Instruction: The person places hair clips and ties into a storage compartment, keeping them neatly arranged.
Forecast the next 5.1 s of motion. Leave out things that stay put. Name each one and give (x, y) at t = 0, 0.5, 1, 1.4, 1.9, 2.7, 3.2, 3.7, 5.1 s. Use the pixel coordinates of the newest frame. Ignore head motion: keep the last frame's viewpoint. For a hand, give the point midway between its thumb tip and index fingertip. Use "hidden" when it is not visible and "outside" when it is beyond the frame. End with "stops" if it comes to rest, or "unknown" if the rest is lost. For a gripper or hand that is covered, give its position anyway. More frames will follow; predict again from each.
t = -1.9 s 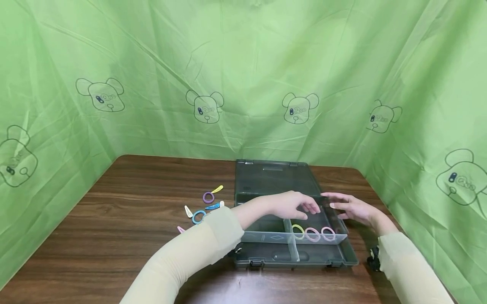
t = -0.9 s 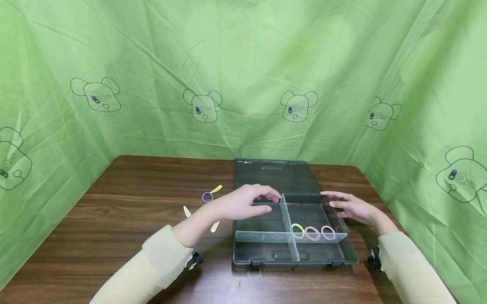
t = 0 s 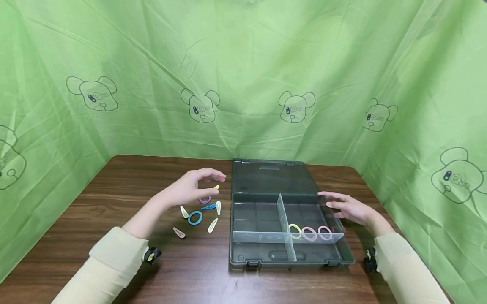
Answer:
blue hair tie: (196, 218) (196, 218) (196, 218) (196, 218) (195, 218) (203, 213) (215, 207) (231, 195) (278, 188)
left hand: (220, 186) (204, 196) (196, 210) (196, 214) (197, 216) (205, 209) (215, 202) (231, 189) (280, 182)

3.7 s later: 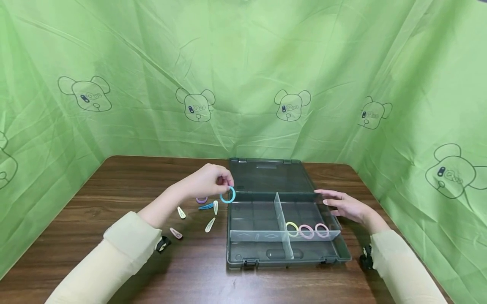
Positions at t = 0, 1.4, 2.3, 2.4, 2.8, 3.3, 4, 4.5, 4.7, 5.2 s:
blue hair tie: (228, 195) (275, 187) (294, 203) (294, 204) (289, 209) (290, 214) stops
left hand: (227, 189) (276, 180) (298, 198) (299, 199) (296, 206) (295, 212) (294, 208) (287, 206) (282, 203) (262, 200)

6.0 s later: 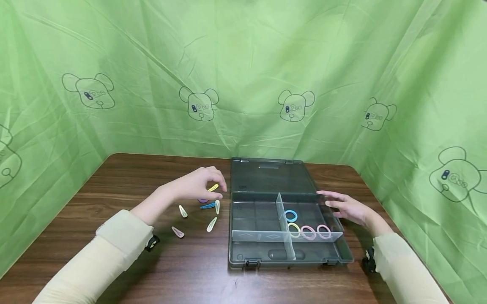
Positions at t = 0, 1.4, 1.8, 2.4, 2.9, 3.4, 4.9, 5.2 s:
purple hair tie: (203, 198) (203, 197) (200, 199) (202, 197) (205, 194) (219, 191) (285, 185) (295, 188)
left hand: (221, 195) (200, 195) (199, 197) (200, 195) (204, 190) (217, 186) (284, 179) (295, 181)

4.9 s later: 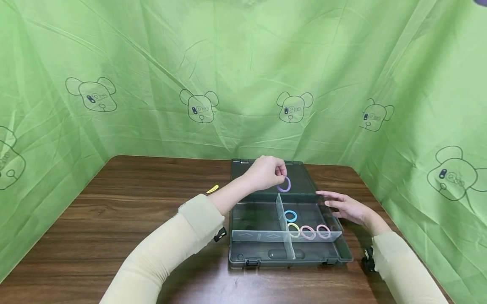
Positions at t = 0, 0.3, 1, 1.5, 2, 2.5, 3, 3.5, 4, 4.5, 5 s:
purple hair tie: (284, 184) (294, 187) (304, 200) (303, 211) (306, 215) stops
left hand: (282, 178) (294, 181) (304, 195) (306, 206) (309, 212) (310, 214) (309, 213) (306, 207) (301, 208) (289, 209) (259, 205)

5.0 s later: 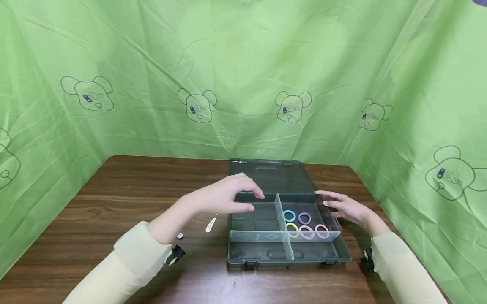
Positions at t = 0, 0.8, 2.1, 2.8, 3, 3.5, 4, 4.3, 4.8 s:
pink snap hair clip: (180, 236) (180, 236) (180, 236) (181, 232) (181, 232) (181, 232) (183, 230) (186, 225) (195, 213)
left hand: (257, 205) (199, 202) (180, 234) (181, 234) (180, 235) (180, 235) (180, 234) (183, 228) (191, 215)

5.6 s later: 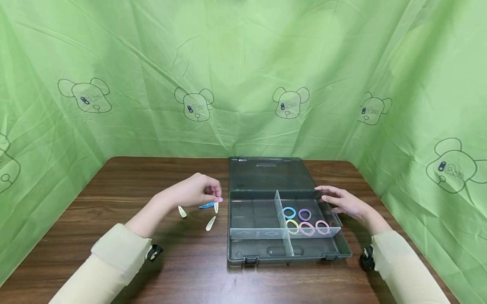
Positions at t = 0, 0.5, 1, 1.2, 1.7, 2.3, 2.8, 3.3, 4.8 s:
pink snap hair clip: (217, 199) (237, 198) (255, 203) (259, 207) (266, 218) (268, 226) stops
left hand: (217, 202) (238, 201) (255, 206) (261, 210) (268, 220) (270, 229) (270, 229) (266, 221) (199, 200)

